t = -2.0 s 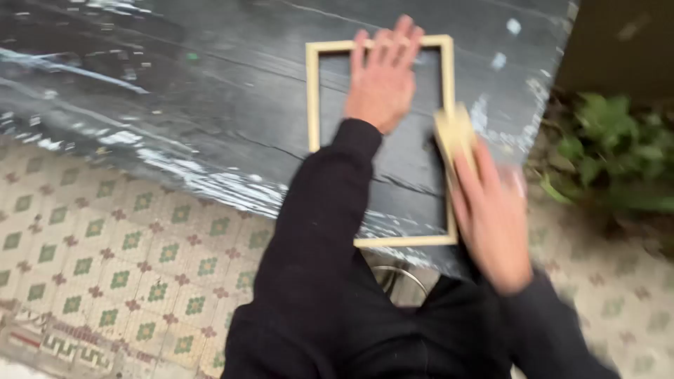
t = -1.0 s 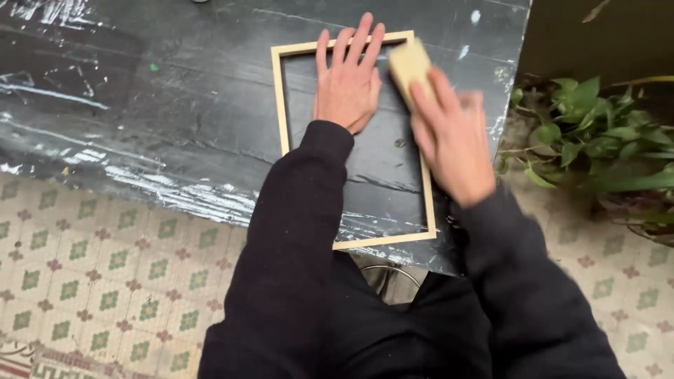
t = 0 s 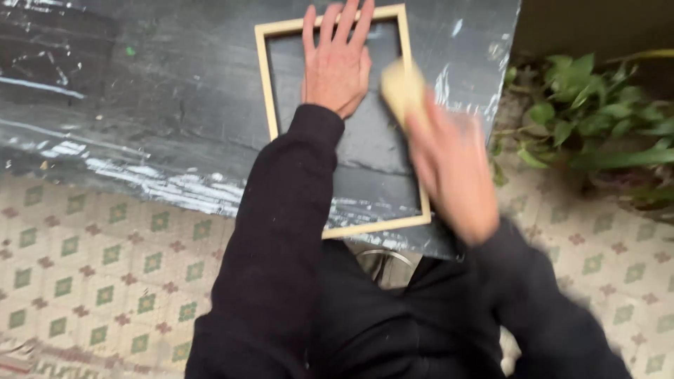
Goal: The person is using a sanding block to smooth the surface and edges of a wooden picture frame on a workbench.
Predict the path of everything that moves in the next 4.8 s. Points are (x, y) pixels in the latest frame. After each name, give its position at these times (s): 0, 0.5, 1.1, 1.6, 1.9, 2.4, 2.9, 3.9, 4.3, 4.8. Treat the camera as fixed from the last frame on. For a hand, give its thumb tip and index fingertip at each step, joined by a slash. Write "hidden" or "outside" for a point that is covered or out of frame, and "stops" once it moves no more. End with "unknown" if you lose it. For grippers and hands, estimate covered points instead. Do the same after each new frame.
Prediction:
wooden sanding block: (417, 118) (424, 146) (419, 98) (413, 66) (416, 107) (418, 66) (422, 88) (437, 204) (504, 87) (573, 192)
left hand: (365, 52)/outside (364, 51)/outside (367, 50)/outside (366, 51)/outside (365, 55)/(364, 0) (367, 50)/outside (364, 51)/outside (366, 52)/outside (368, 48)/outside (312, 30)/(319, 5)
right hand: (420, 150)/(412, 114) (421, 182)/(418, 147) (408, 130)/(413, 87) (399, 106)/(402, 59) (402, 137)/(402, 91) (405, 97)/(411, 50) (408, 116)/(410, 73) (425, 228)/(421, 191) (492, 112)/(509, 62) (557, 207)/(580, 177)

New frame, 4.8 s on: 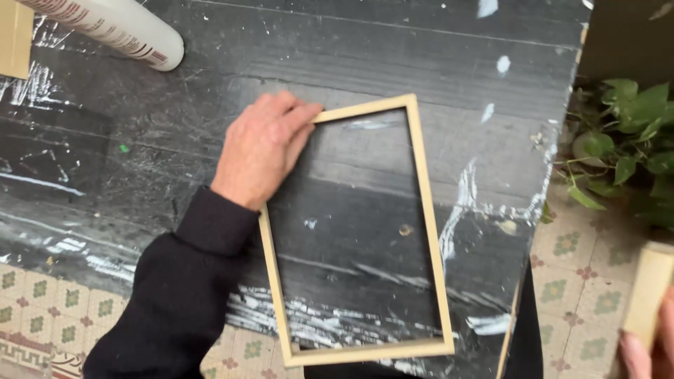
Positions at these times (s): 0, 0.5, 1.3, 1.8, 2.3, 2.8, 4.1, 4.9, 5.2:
light wooden picture frame: (353, 232) (360, 254) (360, 249) (361, 257) (362, 252) (361, 256) (361, 259) (361, 267) (385, 254)
wooden sanding block: (650, 311) (610, 378) (517, 273) outside (517, 317) (520, 324) (520, 291) (645, 367) (619, 334)
left hand: (312, 136)/(319, 110) (244, 278)/(225, 252) (442, 217)/(452, 166) (441, 223)/(452, 174) (440, 220)/(451, 172) (440, 225)/(453, 173) (439, 229)/(452, 178) (386, 194)/(395, 180) (315, 206)/(310, 187)
right hand: (626, 326)/(660, 290) outside/(623, 355) (487, 317)/(494, 271) outside/(497, 358) (499, 337)/(495, 301) (501, 352)/(501, 314) (502, 331)/(505, 289) outside/(653, 350) (591, 349)/(626, 314)

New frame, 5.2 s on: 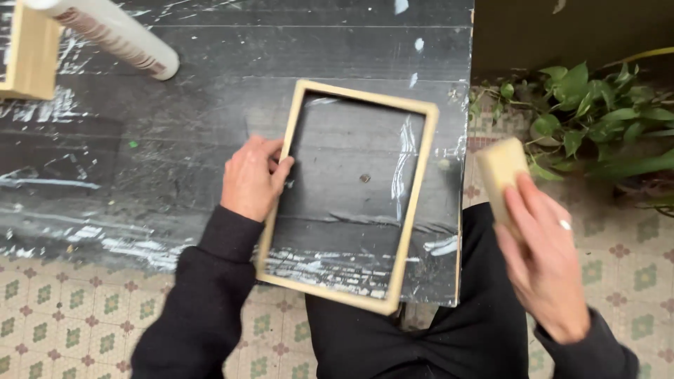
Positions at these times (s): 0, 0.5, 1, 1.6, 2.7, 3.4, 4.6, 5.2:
wooden sanding block: (516, 208) (428, 160) (422, 188) (436, 273) (415, 163) (415, 142) (419, 172) (422, 177)
left hand: (290, 161)/(284, 146) (374, 126)/(368, 84) stops
right hand: (503, 229)/(514, 189) (417, 184)/(408, 146) (417, 211)/(410, 175) (423, 294)/(415, 259) (402, 185)/(403, 146) (401, 156)/(403, 117) (409, 188)/(409, 151) (418, 204)/(412, 164)

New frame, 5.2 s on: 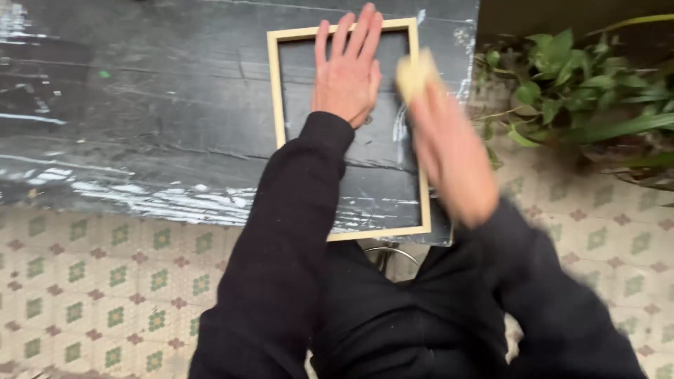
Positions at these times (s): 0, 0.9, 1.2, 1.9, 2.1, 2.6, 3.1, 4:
wooden sanding block: (430, 111) (432, 108) (426, 74) (428, 130) (427, 99) (421, 113) (422, 81) (486, 71)
left hand: (376, 66)/(375, 12) (377, 69)/(377, 16) (377, 65)/(376, 11) (381, 72)/(381, 19) (378, 67)/(378, 14) (375, 67)/(373, 12) (373, 63)/(371, 8) (361, 55)/(369, 6)
right hand: (423, 140)/(421, 97) (418, 125)/(423, 82) (415, 104)/(419, 61) (416, 150)/(420, 107) (410, 120)/(417, 73) (402, 135)/(406, 82) (405, 101)/(413, 52) (468, 95)/(485, 44)

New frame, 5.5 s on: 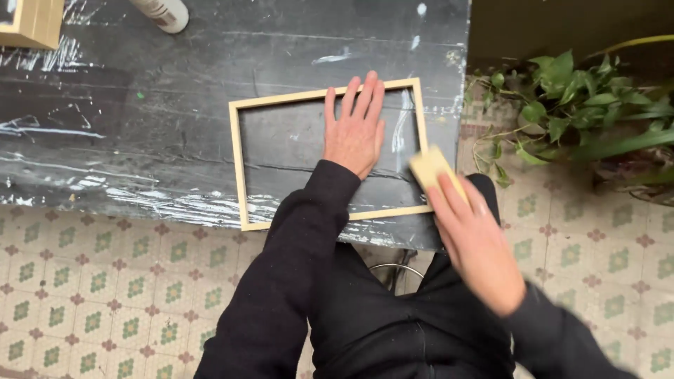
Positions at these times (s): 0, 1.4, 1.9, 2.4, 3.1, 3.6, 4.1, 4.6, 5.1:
light wooden picture frame: (332, 154) (333, 154) (332, 157) (333, 155) (330, 157) (330, 156) (331, 154) (337, 138) (335, 158)
wooden sanding block: (449, 198) (439, 127) (444, 205) (445, 210) (442, 195) (445, 215) (448, 173) (554, 218) (572, 245)
left hand: (382, 124)/(378, 81) (376, 124)/(382, 82) (370, 129)/(380, 85) (370, 125)/(382, 83) (366, 126)/(379, 84) (366, 125)/(377, 85) (370, 125)/(380, 83) (365, 203)/(369, 174) (250, 205)/(230, 198)
right hand: (439, 225)/(432, 186) (430, 156)/(427, 119) (443, 225)/(431, 188) (440, 231)/(424, 191) (440, 224)/(428, 187) (438, 232)/(427, 197) (435, 198)/(427, 163) (549, 217)/(569, 195) (597, 229)/(572, 211)

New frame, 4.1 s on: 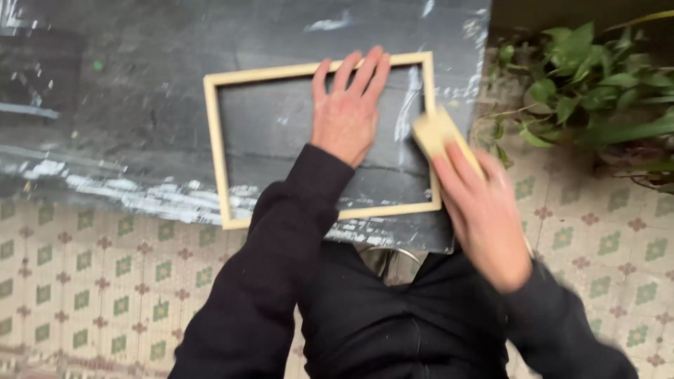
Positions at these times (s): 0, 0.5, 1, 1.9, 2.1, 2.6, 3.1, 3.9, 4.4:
light wooden picture frame: (324, 140) (331, 123) (328, 143) (398, 176) (384, 175) (387, 182) (393, 174) (414, 164) (438, 152)
wooden sanding block: (461, 166) (570, 210) (586, 238) (369, 243) (353, 232) (349, 222) (364, 225) (398, 229) (386, 247)
left hand: (369, 106)/(383, 55) (365, 200)/(369, 167) (232, 201)/(208, 194) (298, 257)/(273, 246) (298, 259)/(275, 247) (301, 260)/(279, 245) (299, 260)/(278, 244) (300, 260)/(287, 245) (301, 258)/(290, 249)
right hand: (445, 194)/(437, 155) (565, 209)/(588, 185) (616, 223)/(588, 201) (362, 261)/(340, 231) (363, 271)/(340, 240) (367, 267)/(333, 229) (368, 257)/(343, 225) (412, 259)/(374, 227) (391, 284)/(356, 256)

